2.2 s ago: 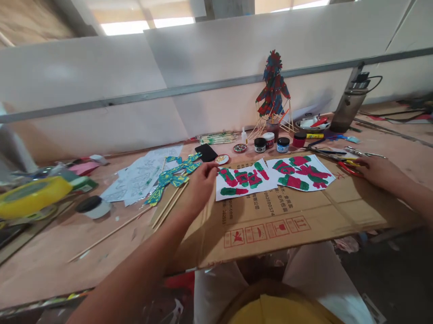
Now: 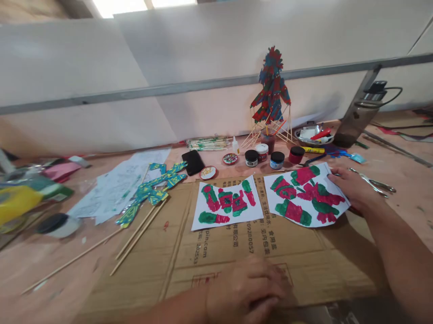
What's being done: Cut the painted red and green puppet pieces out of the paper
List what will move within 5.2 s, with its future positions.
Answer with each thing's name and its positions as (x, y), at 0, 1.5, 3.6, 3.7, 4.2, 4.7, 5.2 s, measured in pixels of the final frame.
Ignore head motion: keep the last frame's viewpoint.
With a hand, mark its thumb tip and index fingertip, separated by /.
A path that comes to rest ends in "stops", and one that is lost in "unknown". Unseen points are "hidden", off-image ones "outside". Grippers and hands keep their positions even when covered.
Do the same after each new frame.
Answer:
paper sheet with red and green painted limb pieces: (226, 202) (226, 202) (226, 202) (226, 202) (226, 196) (236, 198) (256, 224)
paper sheet with red and green painted head and body pieces: hidden (301, 203) (285, 217) stops
left hand: (277, 305)/(287, 304) (241, 263)/(250, 267) (197, 194)/(201, 193) (197, 193)/(201, 192) (222, 234)/(227, 245) (213, 199)/(241, 211) (209, 189)/(231, 193)

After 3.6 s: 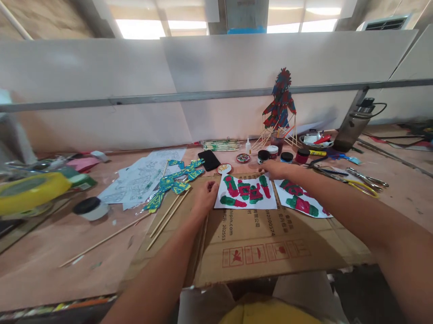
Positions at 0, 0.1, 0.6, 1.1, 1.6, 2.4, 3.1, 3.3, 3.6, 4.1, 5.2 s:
paper sheet with red and green painted limb pieces: (246, 192) (246, 192) (249, 181) (268, 172) (287, 184) (255, 177) (246, 171) (246, 172) (248, 171) (248, 173) (247, 176)
left hand: (216, 185)/(218, 185) (216, 184)/(218, 184) (251, 207)/(252, 221) (233, 187)/(257, 199) (228, 179)/(247, 184) (225, 176)/(230, 175) (220, 176)/(223, 174) (219, 176)/(223, 173) (220, 176)/(224, 174) (222, 178)/(224, 177) (223, 178)/(226, 176)

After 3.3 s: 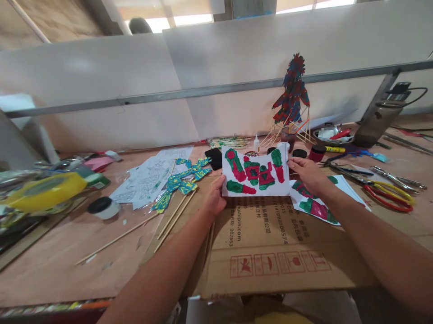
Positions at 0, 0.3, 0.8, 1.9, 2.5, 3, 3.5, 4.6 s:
paper sheet with red and green painted limb pieces: (256, 172) (257, 172) (257, 173) (256, 176) (254, 174) (254, 174) (249, 187) (249, 192)
left hand: (226, 176)/(231, 173) (227, 176)/(232, 174) (229, 178)/(232, 176) (230, 178)/(234, 176) (229, 177)/(232, 174) (227, 175)/(233, 174) (228, 179)/(231, 180) (225, 178)/(227, 183)
right hand: (281, 162)/(285, 166) (282, 161)/(286, 166) (283, 164)/(287, 171) (283, 165)/(286, 171) (277, 165)/(278, 169) (275, 181)/(271, 175) (299, 156)/(298, 156) (349, 188)/(325, 175)

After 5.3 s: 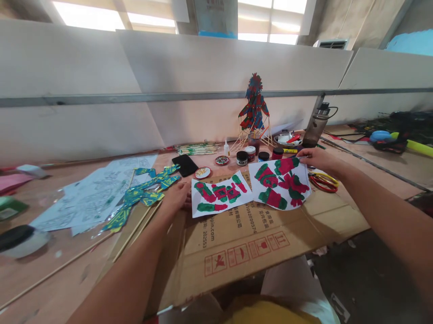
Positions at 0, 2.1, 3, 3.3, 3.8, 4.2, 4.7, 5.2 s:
paper sheet with red and green painted head and body pieces: (280, 183) (232, 180) (231, 181) stops
left hand: (195, 185)/(195, 190) (204, 180)/(209, 177) stops

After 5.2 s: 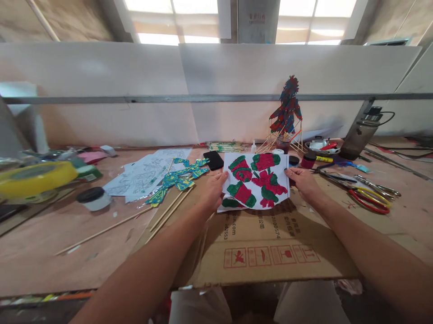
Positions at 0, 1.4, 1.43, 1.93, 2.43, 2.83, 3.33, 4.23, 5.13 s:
paper sheet with red and green painted head and body pieces: (256, 179) (252, 180) (252, 180) (258, 179) (287, 159) (308, 157) (306, 157) (296, 165) (293, 180)
left hand: (229, 173)/(234, 173) (226, 169)/(229, 170) (226, 169)/(229, 170) (231, 173)/(235, 173) (226, 169)/(233, 173) (212, 169)/(217, 170) (208, 169)/(213, 169) (210, 170)/(214, 170) (227, 166)/(237, 171)
right hand: (280, 171)/(281, 176) (275, 177)/(280, 182) (275, 176)/(278, 180) (279, 173)/(279, 172) (312, 152)/(314, 151) (317, 152)/(320, 148) (321, 149)/(320, 141) (316, 151)/(315, 149) (303, 163)/(297, 160)

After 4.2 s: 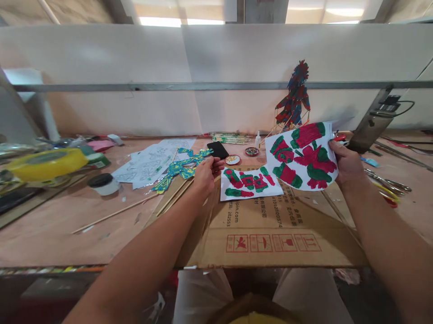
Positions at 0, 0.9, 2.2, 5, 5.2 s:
paper sheet with red and green painted head and body pieces: (302, 157) (298, 171) (289, 191) (305, 208) (305, 208)
blue, green and yellow paper puppet: (181, 167) (181, 167) (181, 167) (197, 163) hidden
left hand: (214, 160)/(218, 160) (231, 156)/(240, 161) (237, 161)/(253, 180) (196, 139)/(193, 139) unknown
right hand: (324, 143)/(323, 140) (309, 154)/(303, 151) (298, 167)/(299, 163) (304, 167)/(306, 170) (304, 167)/(305, 171)

